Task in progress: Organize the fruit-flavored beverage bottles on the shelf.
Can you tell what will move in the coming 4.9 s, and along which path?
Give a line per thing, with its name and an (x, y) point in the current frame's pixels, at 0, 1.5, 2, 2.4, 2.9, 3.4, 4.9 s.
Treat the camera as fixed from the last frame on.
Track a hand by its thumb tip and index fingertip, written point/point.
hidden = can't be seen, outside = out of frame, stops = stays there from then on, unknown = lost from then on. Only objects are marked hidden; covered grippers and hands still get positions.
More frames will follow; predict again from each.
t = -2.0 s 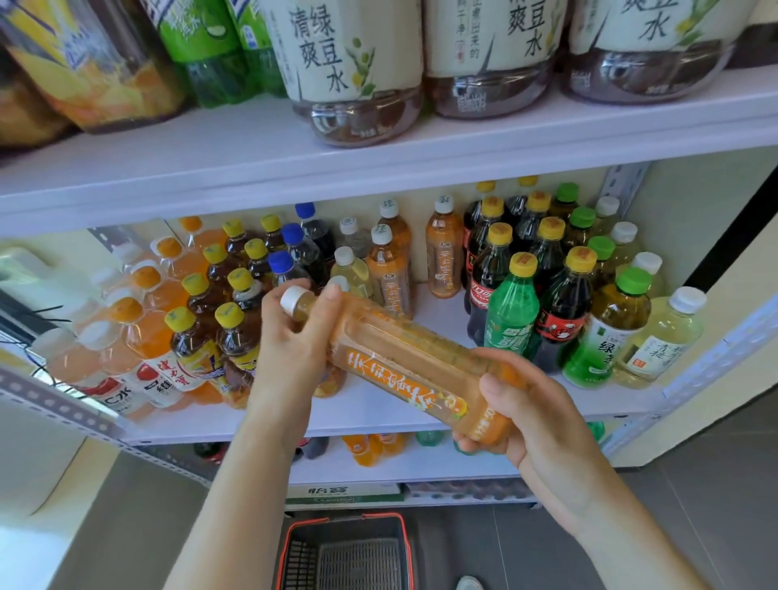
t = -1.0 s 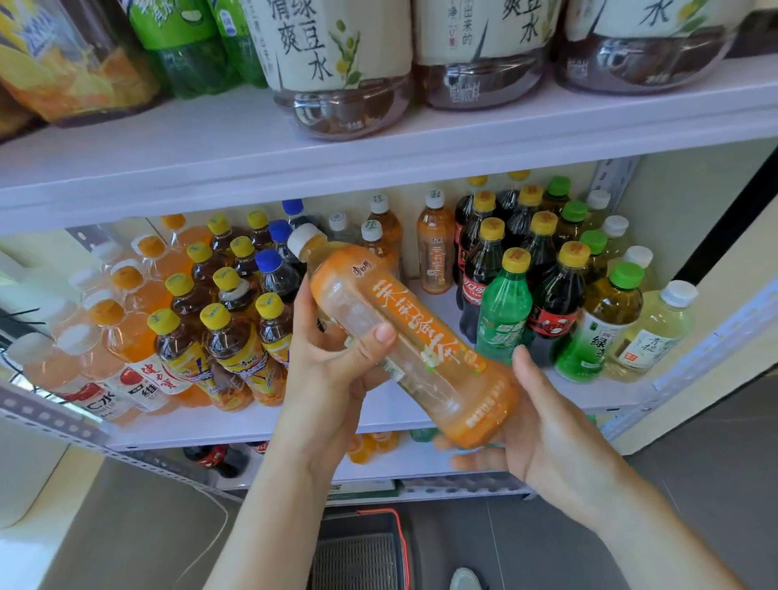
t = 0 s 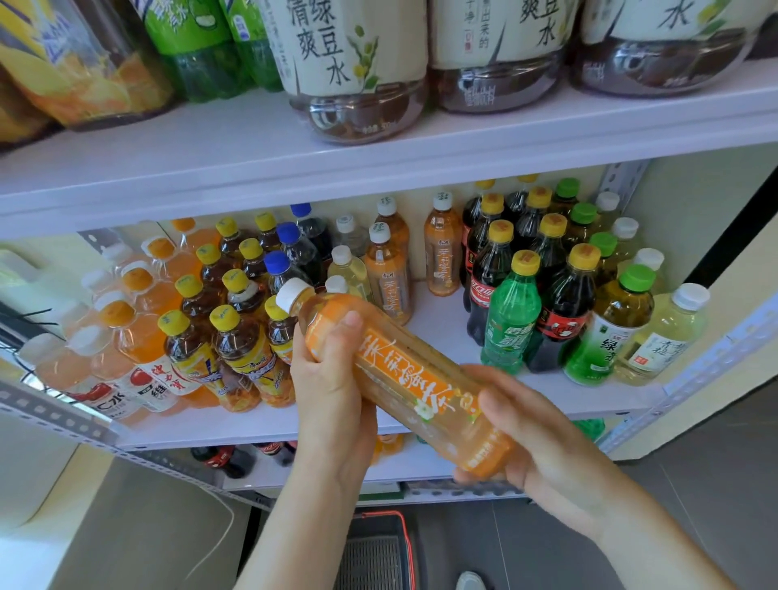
orange honey jasmine tea bottle: (401, 380) (420, 365) (431, 353) (437, 305) (455, 271) (447, 267) (447, 267)
orange honey jasmine tea bottle: (388, 273) (388, 273) (388, 273) (388, 273) (388, 273) (405, 286) (407, 381)
left hand: (362, 318)/(347, 297) (361, 277)/(377, 287) (410, 281)/(383, 290) (437, 268)/(411, 263) (453, 231)/(438, 221) (396, 260)/(400, 237) (315, 277)/(333, 302)
right hand: (476, 402)/(440, 381) (442, 419)/(443, 371) (449, 401)/(456, 353) (522, 288)/(540, 237) (516, 308)/(515, 255) (530, 321)/(525, 278) (444, 423)/(441, 371)

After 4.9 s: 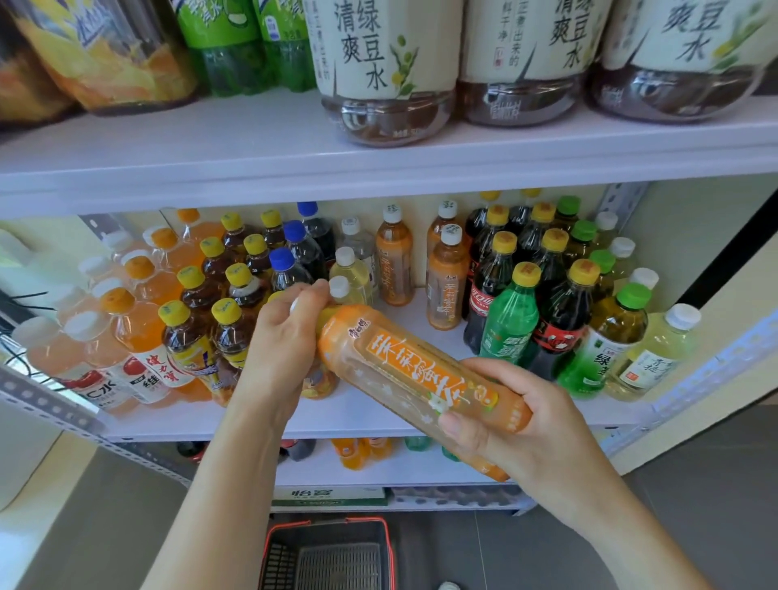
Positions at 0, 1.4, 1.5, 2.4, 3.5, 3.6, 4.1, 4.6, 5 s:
orange honey jasmine tea bottle: (419, 380) (474, 363) (480, 367) (455, 369) (449, 371) (444, 359) (458, 313) (450, 302) (450, 302)
orange honey jasmine tea bottle: (394, 255) (394, 255) (394, 255) (394, 255) (394, 255) (394, 255) (394, 255) (412, 245) (412, 270)
left hand: (324, 275)/(341, 301) (347, 321)/(377, 336) (348, 313)/(369, 356) (334, 309)/(367, 331) (471, 339)/(448, 323) (460, 329)/(447, 312) (467, 280)/(456, 262) (405, 246)/(409, 235) (420, 269)/(412, 256)
right hand: (449, 424)/(446, 374) (576, 331)/(545, 333) (592, 340)/(559, 325) (543, 367)/(531, 336) (481, 393)/(483, 353) (509, 373)/(510, 341) (514, 300)/(526, 257) (528, 324)/(553, 282) (488, 385)/(482, 371)

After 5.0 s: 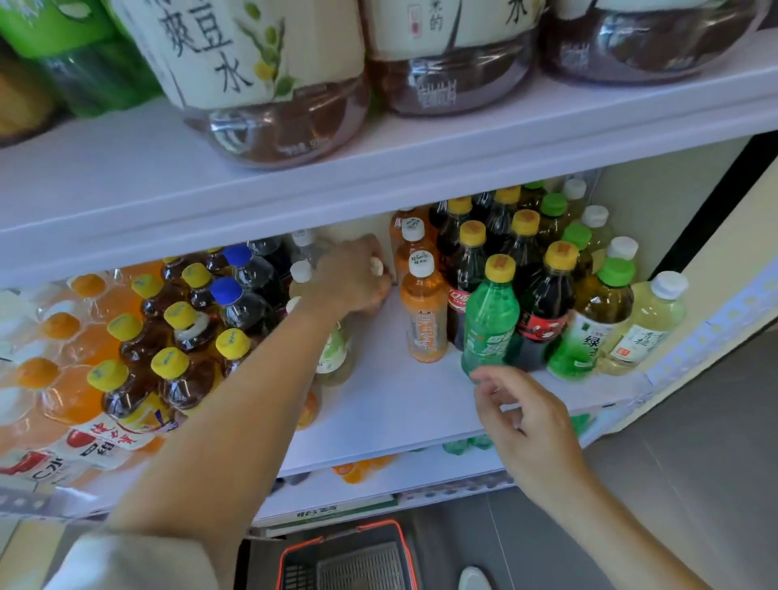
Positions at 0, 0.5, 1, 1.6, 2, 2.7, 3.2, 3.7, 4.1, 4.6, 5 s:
orange honey jasmine tea bottle: (373, 282) (337, 455) (338, 476) (358, 442) (375, 435) (385, 435) (386, 425) (376, 410) (398, 420) (403, 435) (401, 412)
left hand: (386, 272)/(375, 260) (225, 355)/(243, 367) (183, 387)/(203, 409) (217, 375)/(245, 415) (221, 378)/(259, 384) (223, 365)/(270, 378) (243, 337)/(273, 364) (221, 355)/(257, 376) (286, 379)/(291, 408) (275, 376)/(286, 383) (295, 346)/(307, 365)
right hand: (477, 395)/(468, 382) (442, 411)/(394, 431) (450, 412)/(388, 443) (460, 484)/(436, 373) (465, 420)/(446, 379) (469, 387)/(431, 375) (426, 518)/(423, 407) (479, 481)/(452, 350) (472, 495)/(469, 441) (455, 498)/(427, 414) (447, 482)/(446, 382)

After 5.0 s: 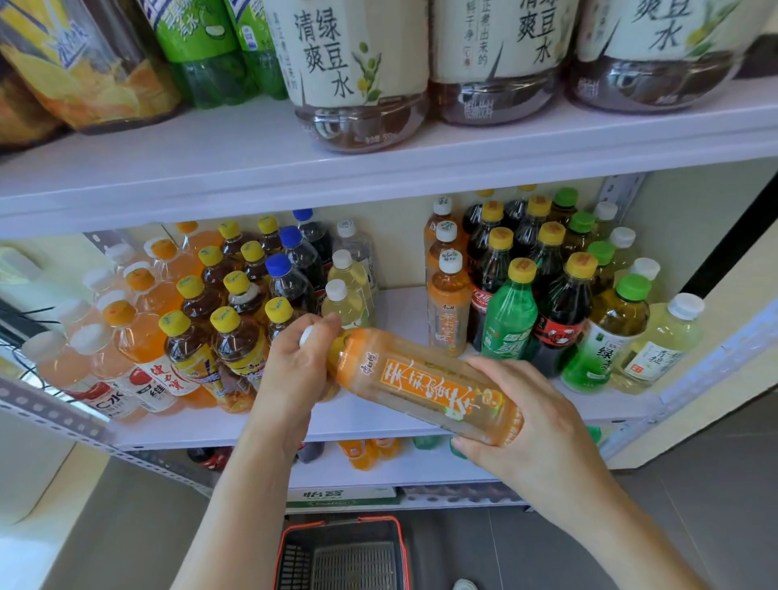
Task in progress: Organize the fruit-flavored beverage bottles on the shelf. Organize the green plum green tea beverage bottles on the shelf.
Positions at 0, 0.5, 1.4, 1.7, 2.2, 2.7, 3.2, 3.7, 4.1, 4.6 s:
orange honey jasmine tea bottle: (417, 384) (438, 365) (465, 344) (459, 336) stops
pale green tea bottle with white cap: (346, 308) (346, 308) (346, 308) (340, 301) (344, 339) (213, 493) (111, 497) (267, 382) (316, 358) (309, 358)
left hand: (333, 313)/(341, 332) (436, 311)/(428, 309) (481, 312)/(469, 280) (382, 288)/(380, 262) (384, 353)/(373, 335) (191, 328)/(218, 370) (113, 404)/(239, 375) (281, 318)/(309, 301) (290, 310)/(325, 284) (288, 278)/(316, 283)
right hand: (451, 446)/(461, 358) (454, 409)/(469, 364) (513, 310)/(521, 257) (524, 322)/(533, 277) (429, 414)/(425, 382) (272, 474)/(253, 477) (232, 464)/(183, 470) (288, 418)/(314, 348) (371, 357)/(329, 375) (367, 366)/(322, 380)

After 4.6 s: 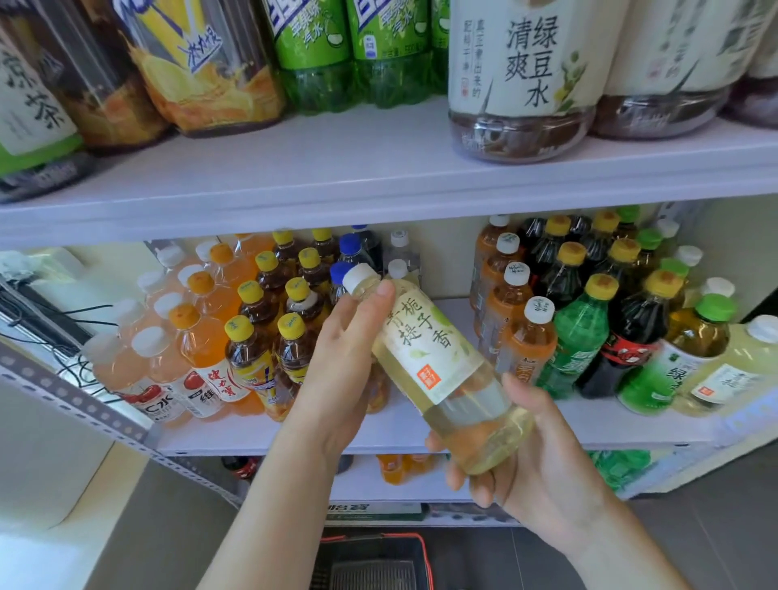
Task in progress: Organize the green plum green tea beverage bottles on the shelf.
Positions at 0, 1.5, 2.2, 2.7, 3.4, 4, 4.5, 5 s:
pale green tea bottle with white cap: (440, 371) (450, 367) (464, 278) (458, 271) stops
pale green tea bottle with white cap: (399, 271) (399, 271) (399, 271) (412, 314) (437, 340) (411, 388) (431, 386) (430, 390)
left hand: (393, 287)/(403, 293) (451, 334)/(440, 325) (463, 257)/(451, 256) (431, 260)/(438, 251) (421, 280)/(403, 282) (303, 310)/(339, 320) (341, 306)/(350, 337) (344, 300)/(359, 317)
right hand: (497, 382)/(424, 394) (477, 410)/(487, 371) (530, 349)/(540, 305) (533, 361)/(546, 301) (486, 412)/(494, 394) (465, 403)/(445, 373) (497, 477)/(490, 360) (520, 405)/(466, 404)

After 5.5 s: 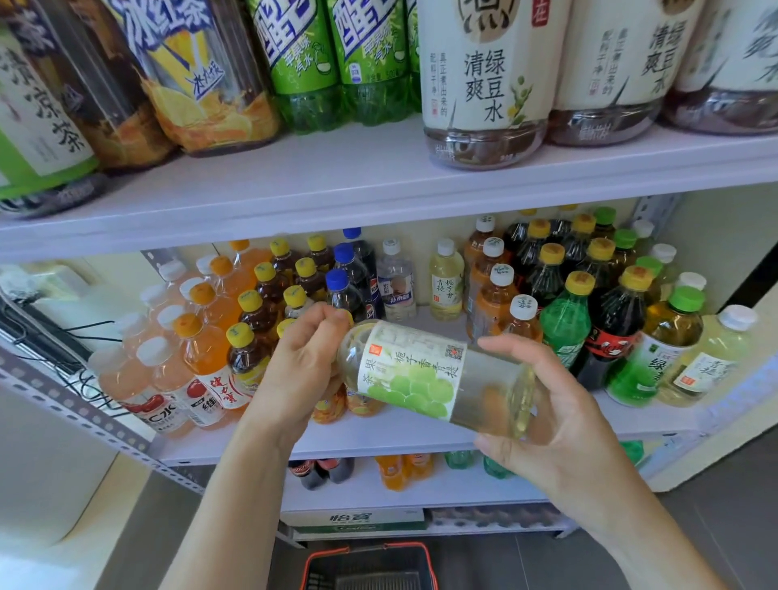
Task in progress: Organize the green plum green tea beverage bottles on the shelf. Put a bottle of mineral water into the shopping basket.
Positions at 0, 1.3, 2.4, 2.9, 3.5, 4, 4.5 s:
pale green tea bottle with white cap: (432, 380) (428, 387) (449, 313) (451, 303) stops
clear water bottle with blue label: (395, 281) (395, 281) (395, 281) (395, 281) (403, 294) (416, 369) (390, 416)
left hand: (345, 309)/(354, 331) (395, 314)/(373, 334) (448, 291)/(436, 279) (446, 287)/(433, 263) (395, 274)/(392, 259) (398, 289)/(397, 299) (333, 292)/(339, 311)
right hand: (468, 445)/(476, 347) (439, 449)/(459, 371) (507, 336)/(521, 292) (513, 334)/(526, 300) (539, 355)/(544, 320) (452, 400)/(461, 357) (421, 426)/(399, 416)

